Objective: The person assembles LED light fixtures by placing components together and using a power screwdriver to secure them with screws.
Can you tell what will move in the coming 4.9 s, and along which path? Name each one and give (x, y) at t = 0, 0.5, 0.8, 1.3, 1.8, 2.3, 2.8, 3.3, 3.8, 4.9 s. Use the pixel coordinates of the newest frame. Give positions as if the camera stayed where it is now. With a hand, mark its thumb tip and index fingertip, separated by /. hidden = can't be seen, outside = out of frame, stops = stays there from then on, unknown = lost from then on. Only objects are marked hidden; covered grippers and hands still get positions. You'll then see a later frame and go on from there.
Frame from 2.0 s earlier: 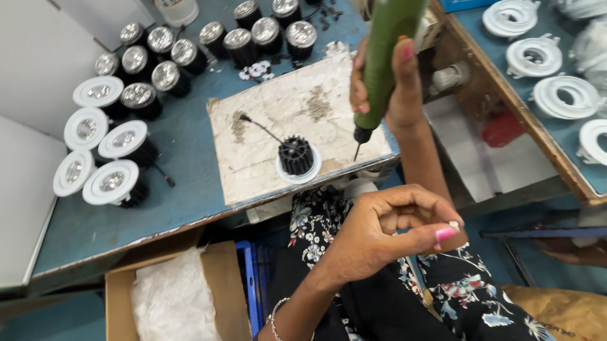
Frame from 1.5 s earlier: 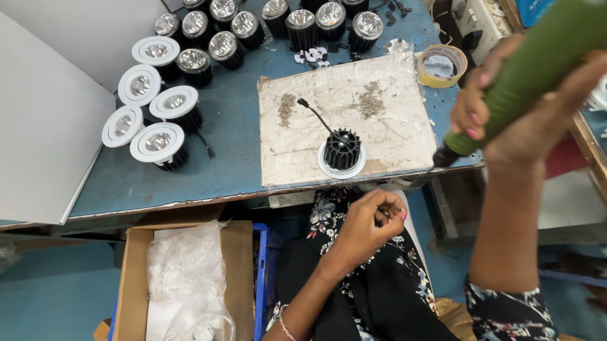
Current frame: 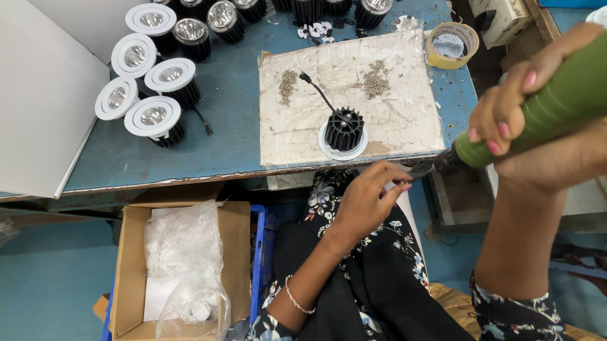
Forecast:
green power screwdriver: (541, 109) (521, 48) (523, 47) (462, 48) (426, 48) (421, 49) (412, 51) (406, 50) (398, 51) (403, 50)
small silver screw: (402, 176) (402, 148) (407, 149) (378, 143) hidden hidden hidden hidden hidden hidden
left hand: (409, 186)/(409, 179) (403, 149)/(404, 140) (396, 153)/(401, 136) (352, 129)/(339, 103) (348, 125)/(347, 108) stops
right hand: outside/(527, 89) outside/(502, 45) outside/(504, 47) (552, 40)/(450, 50) (479, 23)/(412, 44) (465, 29)/(406, 44) (438, 37)/(392, 60) (433, 31)/(389, 60) (422, 31)/(379, 61) (446, 16)/(392, 43)

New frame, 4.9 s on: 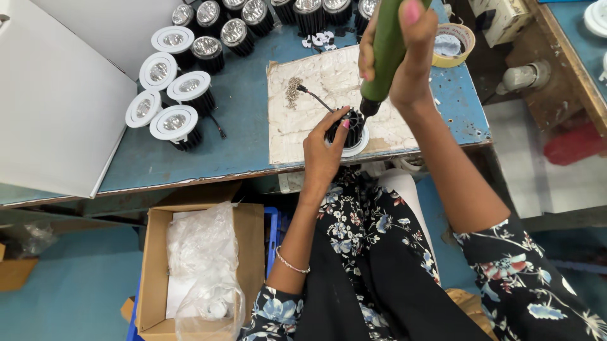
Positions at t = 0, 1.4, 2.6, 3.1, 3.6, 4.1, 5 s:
green power screwdriver: (387, 47) (403, 48) (393, 43) (409, 17) outside stops
black LED fixture with white trim: (347, 133) (347, 133) (347, 133) (350, 126) (367, 131) (376, 144) (326, 150)
left hand: (347, 122)/(347, 107) (357, 127)/(356, 114) (358, 127)/(354, 115) (363, 137)/(353, 107) (356, 135)/(342, 106) (363, 155)/(347, 117) (322, 168)/(306, 121)
right hand: (414, 13)/(374, 42) (440, 22)/(388, 51) (356, 75)/(366, 67) outside (381, 175)/(422, 92) (380, 186)/(404, 104) (334, 182)/(342, 110)

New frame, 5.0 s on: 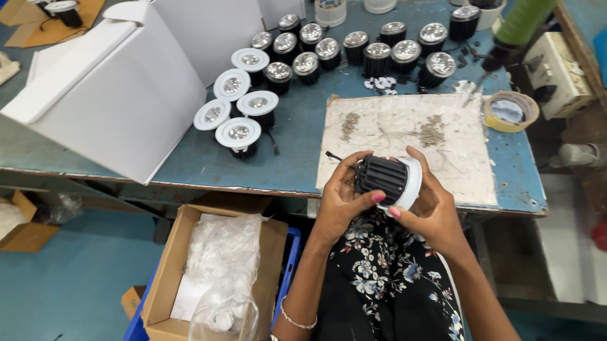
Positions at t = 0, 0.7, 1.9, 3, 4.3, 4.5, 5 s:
black LED fixture with white trim: (389, 181) (299, 105) (294, 102) stops
black finned LED module with wire: (437, 70) (437, 70) (418, 201) (338, 194) (396, 167) stops
white trim ring: hidden hidden outside (427, 171) (401, 182) (401, 182) (390, 182)
left hand: (383, 197)/(371, 152) (313, 162)/(310, 156) (374, 195)/(395, 184) (315, 193)/(334, 179) (418, 185)/(401, 151) (421, 187)/(397, 150) (399, 201)/(382, 141)
right hand: (389, 213)/(406, 149) (296, 132)/(286, 92) (394, 237)/(419, 192) (452, 180)/(433, 171) (442, 157)/(434, 161) (442, 157)/(433, 162) (399, 184)/(405, 141)

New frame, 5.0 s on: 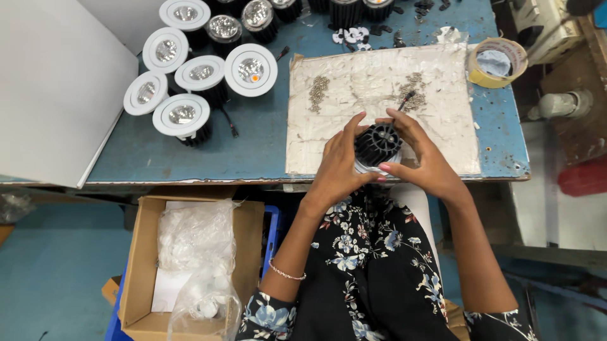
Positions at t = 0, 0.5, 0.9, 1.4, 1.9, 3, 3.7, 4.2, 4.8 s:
black finned LED module with wire: (377, 145) (388, 141) (387, 142) (386, 142) (375, 153) (361, 154) stops
white trim ring: (374, 161) (375, 153) (372, 153) (371, 150) (369, 162) (369, 153) stops
left hand: (385, 181)/(361, 112) (394, 177)/(362, 119) (390, 176)/(363, 116) (390, 174)/(361, 120) (374, 183)/(366, 123) (376, 172)/(358, 128) (380, 170)/(367, 122) (373, 168)/(369, 125) (377, 170)/(361, 129)
right hand: (384, 166)/(390, 113) (372, 159)/(396, 121) (377, 162)/(395, 121) (372, 160)/(392, 122) (431, 163)/(433, 132) (418, 147)/(408, 141) (420, 152)/(409, 141) (421, 151)/(409, 142) (412, 158)/(401, 143)

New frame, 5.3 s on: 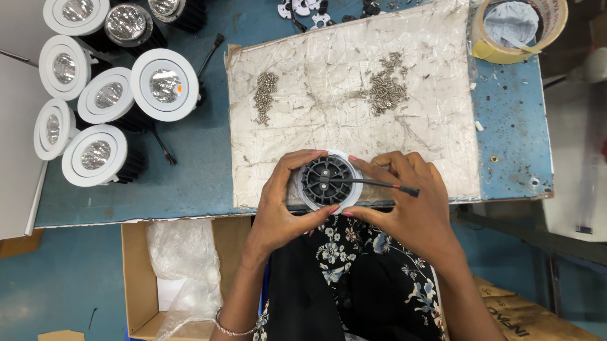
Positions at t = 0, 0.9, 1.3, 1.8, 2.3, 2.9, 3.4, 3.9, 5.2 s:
left hand: (335, 210)/(318, 155) (338, 216)/(318, 159) (337, 217)/(320, 160) (337, 216)/(318, 153) (336, 213)/(318, 157) (256, 149)/(253, 122) (326, 89)/(330, 81) (371, 71)/(372, 66) (365, 44)/(359, 43)
right hand: (344, 217)/(351, 159) (346, 215)/(352, 159) (349, 215)/(353, 160) (349, 214)/(353, 161) (346, 219)/(352, 166) (403, 179)/(398, 156) outside unknown

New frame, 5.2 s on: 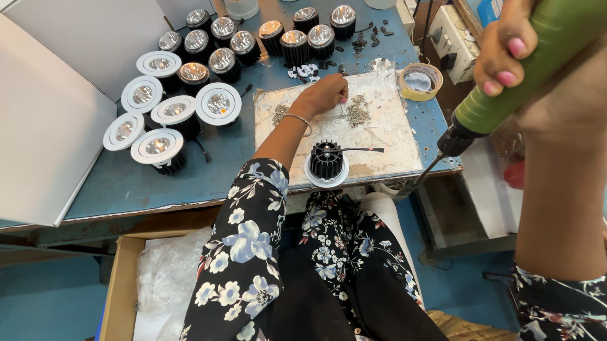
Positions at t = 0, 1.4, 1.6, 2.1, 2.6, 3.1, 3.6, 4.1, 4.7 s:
green power screwdriver: (526, 71) (468, 155) (474, 128) (408, 73) (397, 67) (385, 66) (368, 61) (364, 61) (359, 61)
left hand: (345, 98)/(342, 97) (365, 204)/(358, 190) (368, 194)/(362, 180) (328, 131)/(331, 125) (326, 132)/(335, 141) (325, 133)/(334, 141) (327, 133)/(330, 144) stops
right hand: (584, 13)/(538, 36) (523, 122)/(511, 136) (528, 110)/(485, 110) (422, 56)/(389, 61) (400, 54)/(376, 68) (386, 56)/(364, 71) (356, 63)/(346, 61) (353, 62)/(346, 65) (349, 63)/(342, 63)

